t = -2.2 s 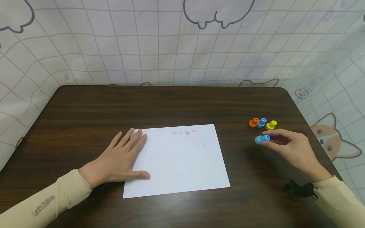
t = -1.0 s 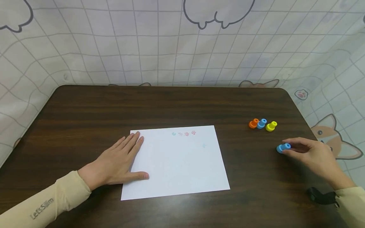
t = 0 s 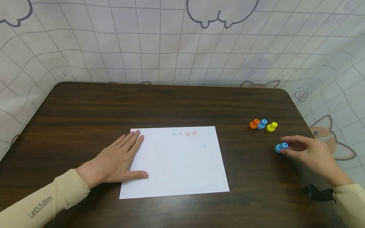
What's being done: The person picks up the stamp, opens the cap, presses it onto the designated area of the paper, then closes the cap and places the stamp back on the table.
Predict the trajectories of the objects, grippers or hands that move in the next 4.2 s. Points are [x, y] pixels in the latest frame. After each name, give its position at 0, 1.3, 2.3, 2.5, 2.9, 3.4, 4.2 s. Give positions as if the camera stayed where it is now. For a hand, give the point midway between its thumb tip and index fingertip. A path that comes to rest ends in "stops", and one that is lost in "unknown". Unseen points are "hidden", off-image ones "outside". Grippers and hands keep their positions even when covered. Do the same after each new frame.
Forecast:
yellow stamp: [272, 127] [272, 127] [271, 128] [271, 128] [273, 127] [278, 124] [276, 118]
right hand: [277, 144] [273, 124] [267, 126] [267, 127] [269, 127] [274, 123] [273, 117]

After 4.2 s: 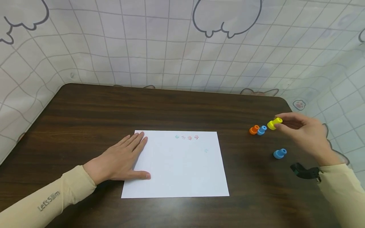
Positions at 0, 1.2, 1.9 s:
yellow stamp: [275, 124] [242, 116] [220, 119]
right hand: [272, 122] [240, 114] [218, 117]

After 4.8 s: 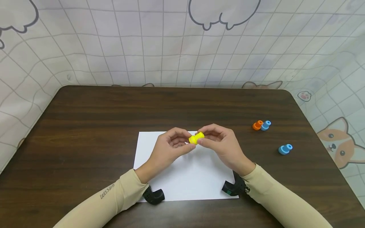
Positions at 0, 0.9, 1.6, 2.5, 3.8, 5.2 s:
yellow stamp: [197, 138] [196, 139] [196, 139] [199, 136] [208, 137] [205, 148]
yellow stamp cap: hidden hidden hidden [190, 139] [171, 140] [171, 143]
left hand: [192, 141] [191, 140] [190, 140] [190, 138] [171, 138] [171, 141]
right hand: [197, 136] [197, 137] [197, 137] [200, 134] [207, 135] [203, 146]

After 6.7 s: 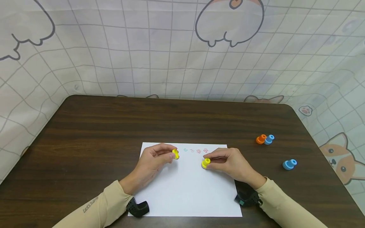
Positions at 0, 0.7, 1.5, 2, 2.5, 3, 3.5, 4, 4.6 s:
yellow stamp: [206, 163] [205, 163] [205, 163] [206, 162] [209, 158] [217, 150] [225, 141] [228, 141] [225, 143]
yellow stamp cap: [176, 154] [176, 154] [176, 153] [176, 152] [179, 151] [185, 147] [197, 143] [211, 143] [217, 145]
left hand: [176, 151] [176, 151] [175, 151] [176, 150] [179, 149] [186, 145] [197, 142] [211, 142] [217, 144]
right hand: [204, 161] [204, 161] [204, 161] [204, 161] [208, 158] [215, 149] [224, 140] stops

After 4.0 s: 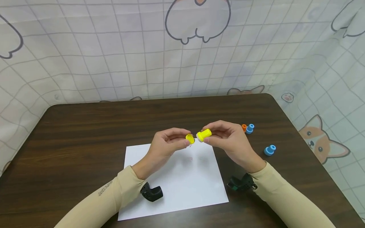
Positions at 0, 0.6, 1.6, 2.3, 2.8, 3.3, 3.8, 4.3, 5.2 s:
yellow stamp: [204, 135] [202, 137] [200, 137] [204, 137] [225, 134] [238, 139] [246, 144] [251, 147] [256, 148]
left hand: [189, 138] [195, 139] [195, 139] [177, 138] [158, 140] [145, 150] [141, 160] [140, 165] unknown
right hand: [203, 134] [202, 136] [200, 137] [204, 135] [224, 133] [235, 138] [243, 143] [249, 146] [252, 147]

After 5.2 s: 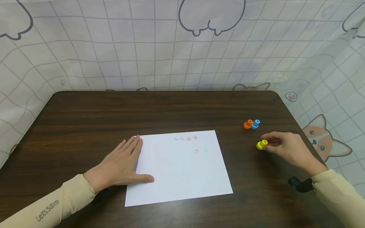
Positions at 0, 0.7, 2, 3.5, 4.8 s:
right hand: [258, 143] [267, 133] [259, 116] [250, 125] [254, 120]

